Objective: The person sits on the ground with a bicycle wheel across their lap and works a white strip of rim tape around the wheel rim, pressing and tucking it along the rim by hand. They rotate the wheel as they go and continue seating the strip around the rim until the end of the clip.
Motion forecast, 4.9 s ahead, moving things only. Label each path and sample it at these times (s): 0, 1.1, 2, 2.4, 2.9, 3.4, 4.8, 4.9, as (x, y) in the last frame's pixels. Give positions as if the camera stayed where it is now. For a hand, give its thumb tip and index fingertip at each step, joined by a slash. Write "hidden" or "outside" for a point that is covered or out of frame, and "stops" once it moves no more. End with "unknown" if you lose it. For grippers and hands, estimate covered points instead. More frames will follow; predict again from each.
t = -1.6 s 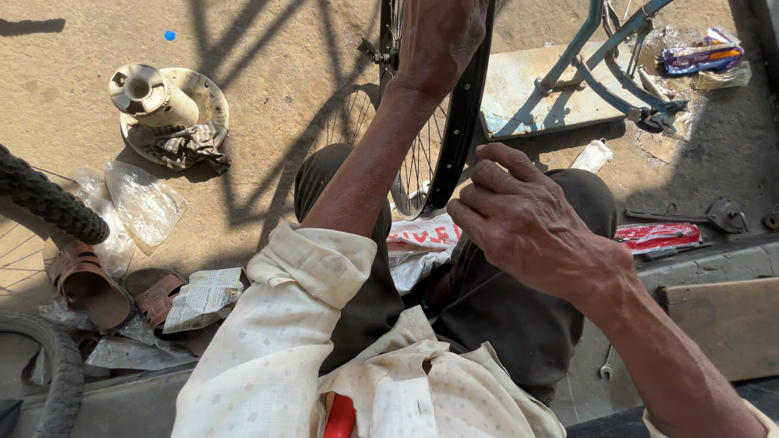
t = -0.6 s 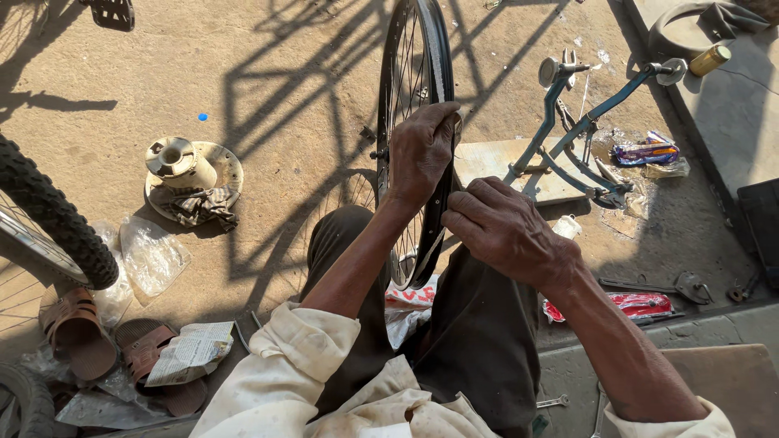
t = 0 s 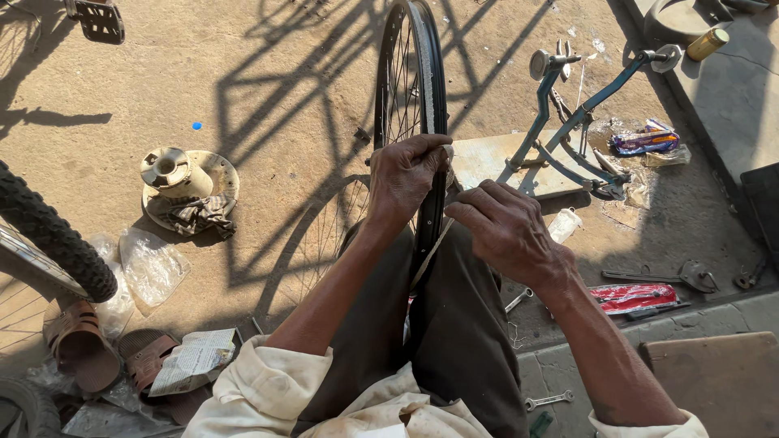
black spoked bicycle wheel: (410, 140) (396, 144) (397, 143) (397, 143) (395, 145) stops
white rim tape strip: (446, 156) (432, 162) (428, 168) (425, 164) (425, 169) (424, 169) (427, 184) (427, 185)
left hand: (449, 150)/(449, 136) (434, 160)/(437, 148) (418, 159)/(433, 146) (421, 164)/(420, 146) (423, 169)/(426, 156) (422, 171)/(428, 157) (414, 175)/(421, 167) (414, 175)/(419, 170)
right hand: (475, 218)/(452, 210) (441, 188)/(441, 174) (438, 189)/(442, 169) (433, 183)/(438, 168) (428, 183)/(434, 155) (427, 180)/(429, 158) (445, 210)/(439, 192) (448, 207)/(442, 192)

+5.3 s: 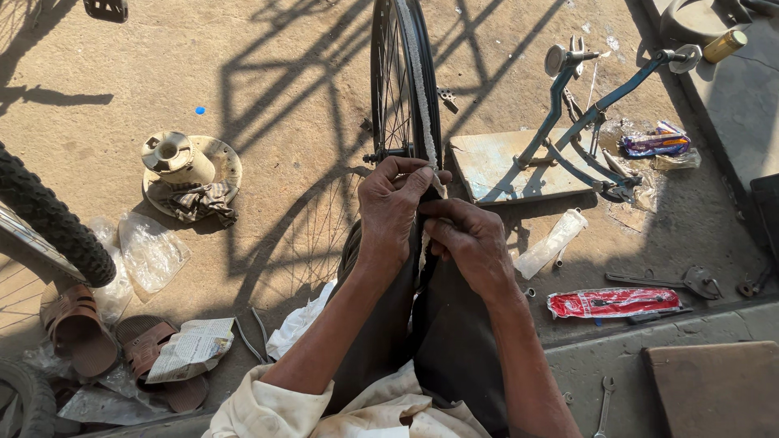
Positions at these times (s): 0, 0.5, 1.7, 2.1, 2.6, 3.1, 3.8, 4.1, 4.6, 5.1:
black spoked bicycle wheel: (405, 144) (406, 143) (404, 141) (404, 141) (405, 140) (406, 146) (402, 163) (416, 150) (417, 137) (417, 137)
white rim tape strip: (437, 181) (441, 173) (438, 181) (440, 182) (448, 170) (449, 170) (445, 159) (467, 127) (463, 116) (466, 105)
left hand: (426, 169)/(430, 167) (425, 167)/(434, 156) (429, 178)/(438, 161) (433, 180)/(440, 162) (443, 178)/(441, 173) (447, 163)/(445, 161) (443, 144)/(442, 141) (464, 104)/(461, 102) (461, 93)/(458, 92) (464, 88)/(462, 87)
right hand: (433, 221)/(426, 205) (446, 192)/(453, 180) (441, 195)/(447, 170) (452, 209)/(450, 201) (464, 178)/(462, 168) (482, 215)/(482, 201) (489, 188)/(487, 196) (507, 165)/(502, 165) (478, 173)/(472, 156) (521, 123)/(515, 121)

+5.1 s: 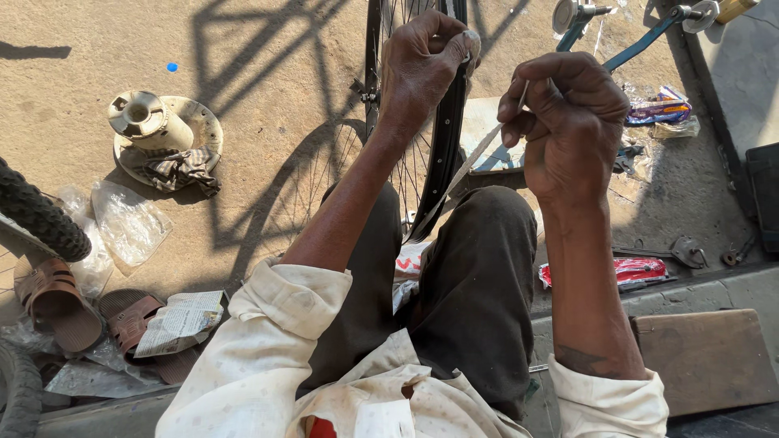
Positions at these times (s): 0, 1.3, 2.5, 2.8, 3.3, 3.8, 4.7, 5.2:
black spoked bicycle wheel: (416, 91) (407, 64) (409, 69) (403, 76) (401, 97) (397, 87) (400, 61) (408, 64)
white rim tape strip: (471, 55) (465, 58) (447, 45) (454, 45) (459, 35) (450, 40) (454, 54) (457, 43)
left hand: (467, 36)/(465, 35) (461, 46)/(457, 48) (449, 33)/(457, 33) (452, 26)/(458, 28) (455, 18)/(457, 17) (447, 22)/(450, 24) (462, 18)/(449, 32) (468, 14)/(455, 32)
right hand: (536, 73)/(529, 71) (483, 74)/(491, 66) (452, 55)/(458, 43) (458, 132)/(474, 117) (426, 169)/(440, 166) (470, 121)/(469, 115) (459, 83)/(452, 78) (446, 102)/(436, 99)

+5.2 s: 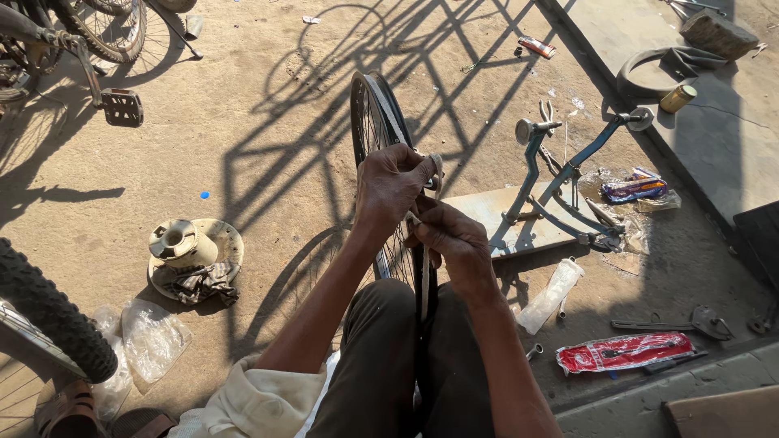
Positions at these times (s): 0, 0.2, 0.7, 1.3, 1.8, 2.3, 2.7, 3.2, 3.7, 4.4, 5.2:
white rim tape strip: (432, 176) (447, 165) (434, 186) (435, 185) (436, 184) (437, 182) (433, 183) (434, 188) (435, 183) (429, 187) (434, 196)
left hand: (438, 156)/(430, 168) (437, 167)/(431, 176) (434, 174)/(432, 180) (433, 176)/(434, 182) (428, 179)/(432, 173) (432, 178)/(433, 172) (430, 178)/(433, 175) (430, 179)/(432, 177) (432, 180)/(434, 179) (426, 178)/(428, 179) (432, 191)/(433, 193)
right hand: (429, 222)/(421, 219) (465, 197)/(458, 198) (441, 204)/(437, 203) (441, 195)/(436, 195) (440, 193)/(438, 192) (436, 194)/(443, 183) (434, 193)/(437, 190) (440, 195)/(442, 187) (439, 191)/(443, 188) (435, 190)/(440, 185) (445, 166)/(448, 168)

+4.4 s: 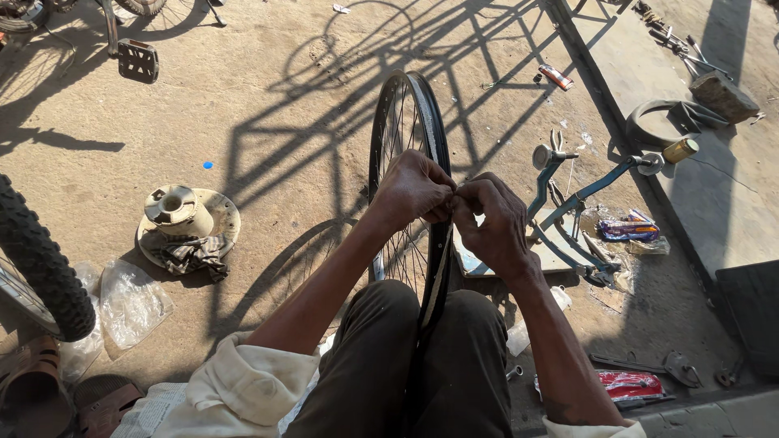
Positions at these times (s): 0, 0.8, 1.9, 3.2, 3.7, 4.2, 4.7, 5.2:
black spoked bicycle wheel: (409, 192) (413, 192) (410, 202) (412, 209) stops
white rim tape strip: (452, 197) (455, 207) (448, 233) (449, 250) (444, 249) (451, 248) (446, 228) (441, 236)
left hand: (450, 187)/(451, 189) (454, 202)/(453, 204) (444, 212)/(450, 213) (409, 225)/(418, 226) (443, 272)/(443, 268) (451, 237)/(451, 247) (444, 224)/(445, 235) (442, 259)/(443, 260)
right hand: (458, 202)/(464, 198) (473, 179)/(477, 182) (474, 254)/(479, 248) (488, 219)/(482, 207) (481, 218)/(478, 208) (480, 214)/(476, 207) (474, 151)/(476, 147) (484, 188)/(484, 183)

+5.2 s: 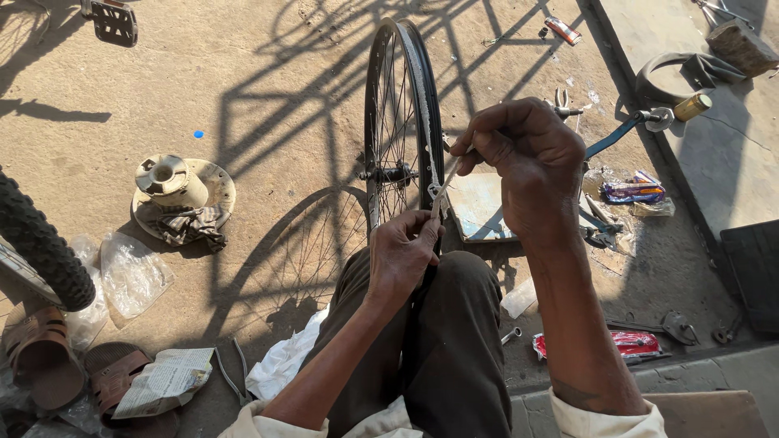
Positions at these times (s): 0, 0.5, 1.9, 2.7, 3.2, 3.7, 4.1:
white rim tape strip: (436, 191) (437, 201) (439, 208) (442, 205) stops
left hand: (439, 218)/(440, 219) (433, 213)/(440, 223) (437, 216)/(444, 212) (439, 213)/(438, 201) (435, 233)/(435, 216) (436, 228)/(432, 220) (440, 200)/(437, 191)
right hand: (480, 135)/(481, 128) (462, 259)/(465, 249) (443, 227)/(455, 217) (445, 233)/(458, 207) (444, 233)/(458, 207) (446, 228)/(458, 206) (445, 214)/(450, 202)

